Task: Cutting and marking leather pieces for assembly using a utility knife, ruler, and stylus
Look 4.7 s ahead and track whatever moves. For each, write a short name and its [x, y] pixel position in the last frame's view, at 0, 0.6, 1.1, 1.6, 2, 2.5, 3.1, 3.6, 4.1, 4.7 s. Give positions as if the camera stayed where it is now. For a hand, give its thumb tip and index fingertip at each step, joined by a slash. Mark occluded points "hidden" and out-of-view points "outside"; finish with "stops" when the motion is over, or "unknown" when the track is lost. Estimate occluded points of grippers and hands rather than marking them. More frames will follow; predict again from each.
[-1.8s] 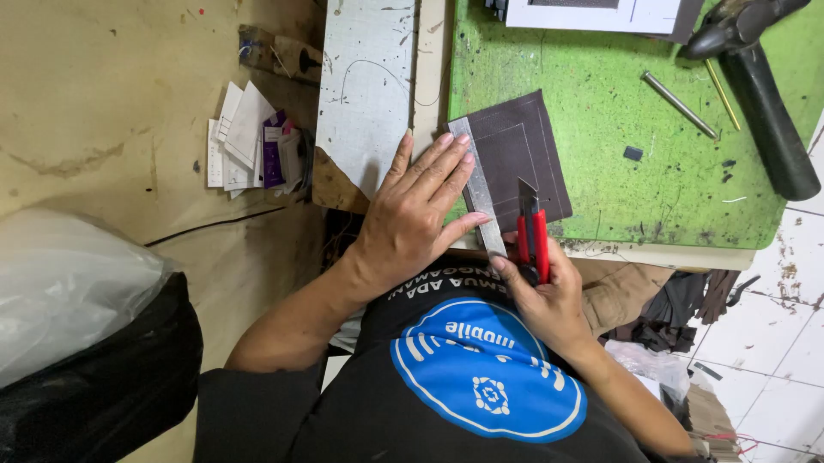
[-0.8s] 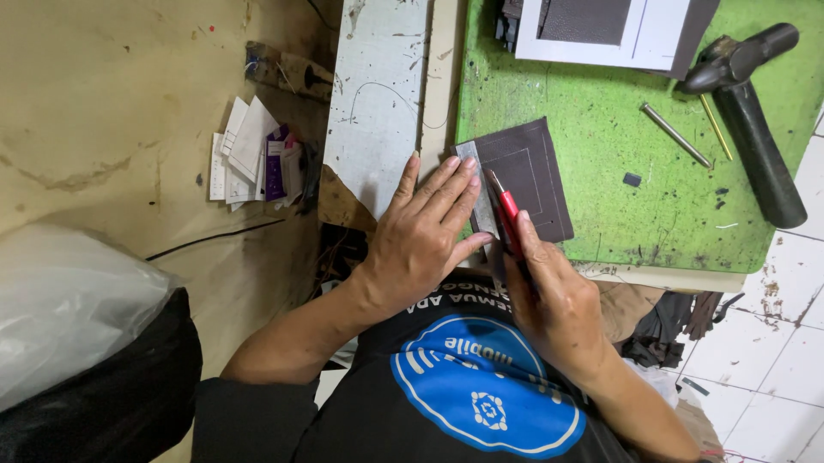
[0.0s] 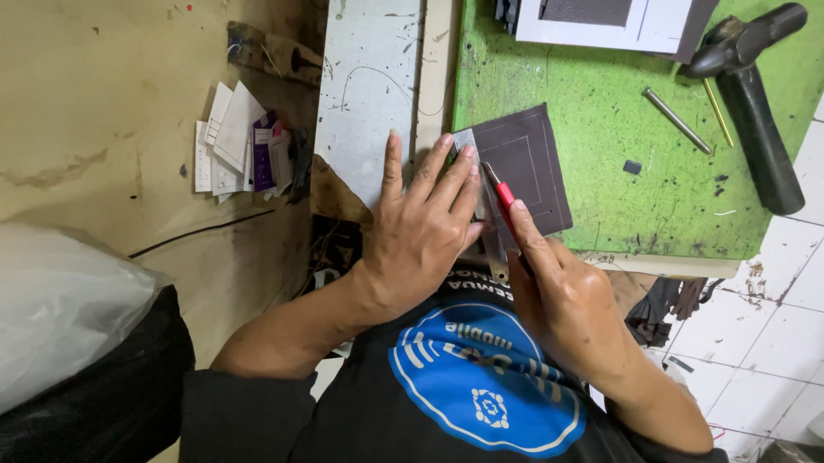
dark brown leather piece: [518, 175] [511, 180] [511, 181] [535, 222] [549, 271] [489, 333] [347, 137] [395, 158] [460, 147] [460, 147]
steel ruler: [484, 203] [483, 205] [482, 208] [512, 191] [624, 146] [605, 151] [587, 169] [585, 165] [594, 174] [582, 176]
red utility knife: [507, 208] [515, 248] [518, 258] [597, 237] [689, 197] [672, 201] [664, 202] [643, 200] stops
white card template with window: [603, 18] [603, 18] [603, 18] [603, 18] [603, 18] [603, 18] [603, 18] [603, 18] [616, 11] outside
left hand: [482, 228]/[480, 169] [489, 229]/[480, 170] [489, 229]/[479, 171] [483, 191]/[458, 134] [491, 204]/[490, 184] [450, 160]/[459, 144] [338, 56]/[316, 3] [341, 41]/outside outside outside
right hand: [514, 263]/[517, 204] [520, 303]/[528, 250] [522, 316]/[530, 261] [540, 252]/[560, 256] [620, 206]/[643, 210] [605, 211]/[629, 216] [599, 221]/[618, 207] [584, 224]/[593, 203] [594, 226]/[602, 204] [599, 235]/[590, 214]

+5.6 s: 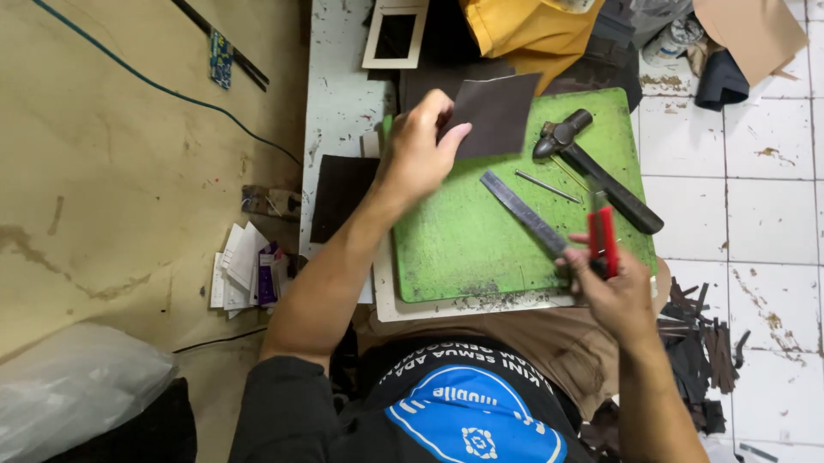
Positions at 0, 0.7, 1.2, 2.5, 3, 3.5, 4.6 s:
dark brown leather piece: [489, 117] [478, 249] [469, 249] [468, 257] [479, 244] [459, 253] [451, 248]
steel ruler: [528, 217] [559, 211] [536, 198] [524, 194] stops
red utility knife: [603, 237] [614, 230] [565, 224] stops
white card template with window: [397, 33] [397, 33] [397, 33] [580, 222] [602, 202] [597, 200] [458, 246]
left hand: [468, 129]/[452, 124] [444, 255]/[435, 264] [397, 188]/[382, 183] [437, 249]/[422, 238] [427, 237]/[433, 238] [420, 283]/[427, 283] [414, 282]/[410, 249]
right hand: [570, 260]/[568, 241] [616, 245]/[615, 228] [585, 212]/[592, 199] [630, 250]/[645, 290] [650, 245]/[649, 250] [648, 243]/[654, 256] [507, 260]/[518, 226]

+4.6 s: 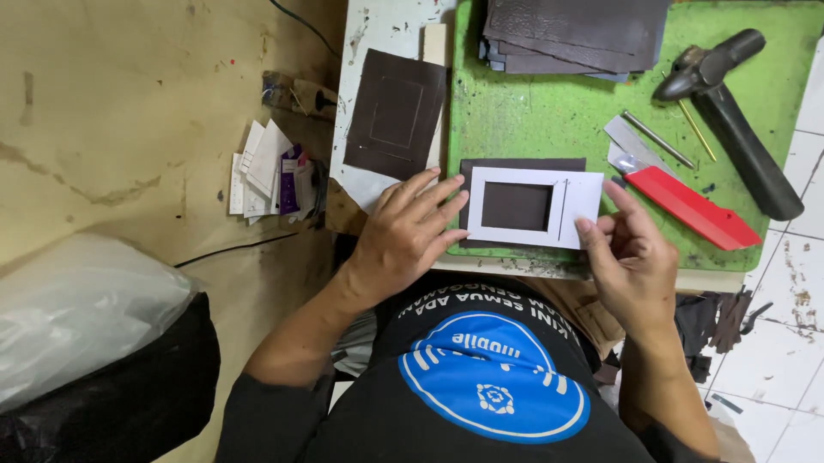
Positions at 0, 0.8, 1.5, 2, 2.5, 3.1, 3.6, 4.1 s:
right hand: [583, 226]/[608, 185] [573, 212]/[586, 183] [575, 214]/[592, 186] [575, 215]/[589, 186] stops

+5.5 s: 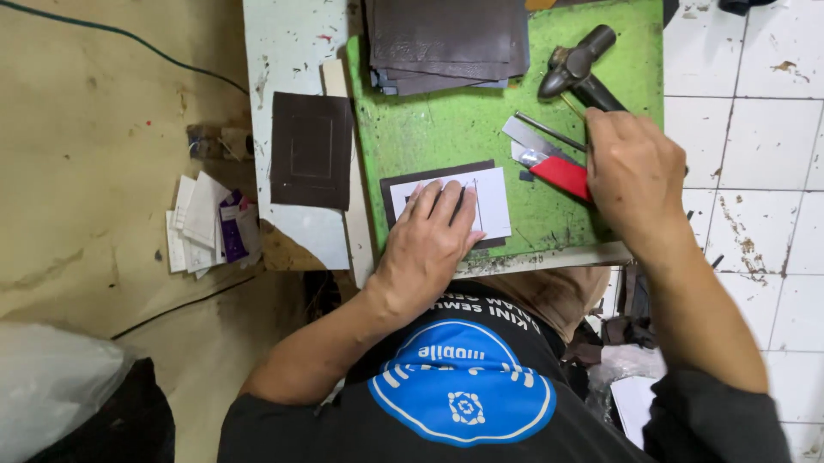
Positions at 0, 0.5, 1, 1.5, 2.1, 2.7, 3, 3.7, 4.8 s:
thin brass stylus: [575, 111] [595, 132] [539, 191] [510, 184] [494, 214] [507, 231] [500, 234] [502, 163] [429, 167]
left hand: [482, 234]/[473, 192] [476, 233]/[477, 190] [477, 231]/[478, 192] [478, 232]/[476, 194] [477, 231]/[475, 194] [477, 231]/[476, 194] [477, 232]/[474, 192] [479, 231]/[478, 194] [472, 244]/[483, 208]
right hand: [603, 136]/[593, 113] [600, 179]/[597, 120] [543, 198]/[530, 195] [508, 187]/[500, 187] [498, 223]/[492, 219] [518, 235]/[512, 233] [507, 246]/[500, 242] [510, 157]/[498, 164] [434, 165]/[427, 173]

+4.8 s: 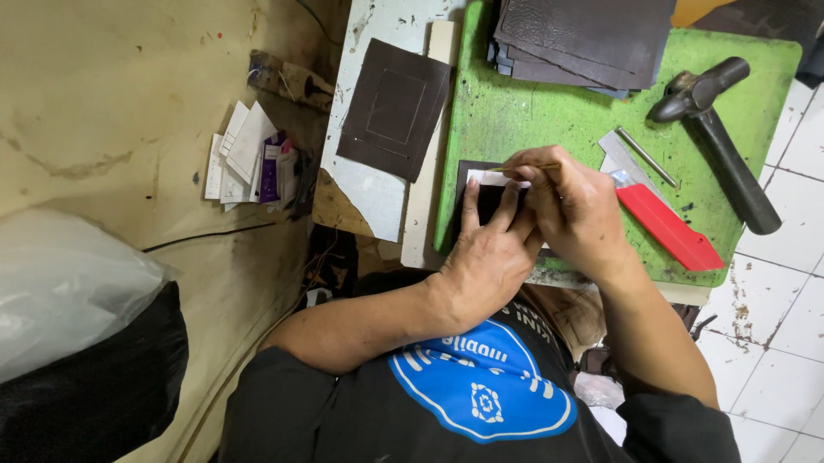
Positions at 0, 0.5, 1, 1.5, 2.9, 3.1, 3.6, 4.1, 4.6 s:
thin brass stylus: [525, 167] [591, 172] [572, 189] [507, 193] [575, 227] [521, 190] [552, 187] [602, 193] [576, 222]
left hand: [523, 252]/[544, 219] [512, 241]/[532, 203] [510, 240]/[506, 171] [505, 237]/[475, 208] [515, 234]/[475, 208] [515, 238]/[476, 208] [513, 236]/[477, 198] [514, 234]/[502, 183] [508, 238]/[501, 188]
right hand: [523, 165]/[514, 171] [607, 168]/[584, 169] [569, 183]/[553, 186] [524, 196]/[512, 197] [583, 227]/[572, 225] [546, 191]/[531, 191] [557, 180]/[540, 186] [605, 187]/[592, 193] [579, 221]/[569, 220]

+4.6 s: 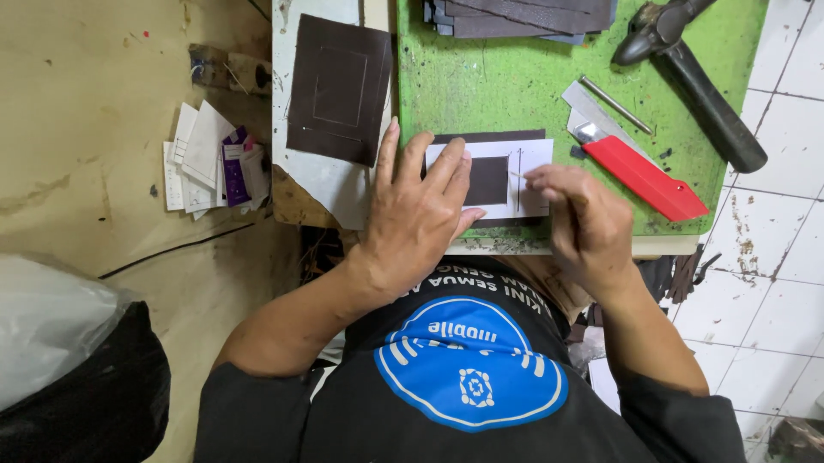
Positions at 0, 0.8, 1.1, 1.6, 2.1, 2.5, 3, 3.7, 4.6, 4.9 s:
white card template with window: [491, 180] [489, 179] [486, 180] [492, 180] [492, 181] [493, 183] [493, 183] [493, 208] [485, 225] [502, 138]
thin brass stylus: [543, 188] [445, 232] [435, 233] [460, 231] [623, 139] [619, 71] [634, 80] stops
left hand: [479, 212]/[463, 160] [434, 187]/[428, 185] [438, 177]/[436, 174] [438, 195]/[434, 184] [466, 214]/[460, 183] [479, 213]/[483, 165] [482, 210]/[489, 158] [464, 205]/[456, 161] [455, 201]/[448, 188] [446, 127]/[444, 128]
right hand: [545, 187]/[536, 186] [483, 228]/[471, 230] [473, 233]/[466, 236] [499, 228]/[488, 230] [615, 159]/[602, 145] [595, 120]/[599, 89] [603, 170]/[628, 138] [591, 173]/[617, 144] [624, 127]/[628, 113] [643, 121]/[644, 136]

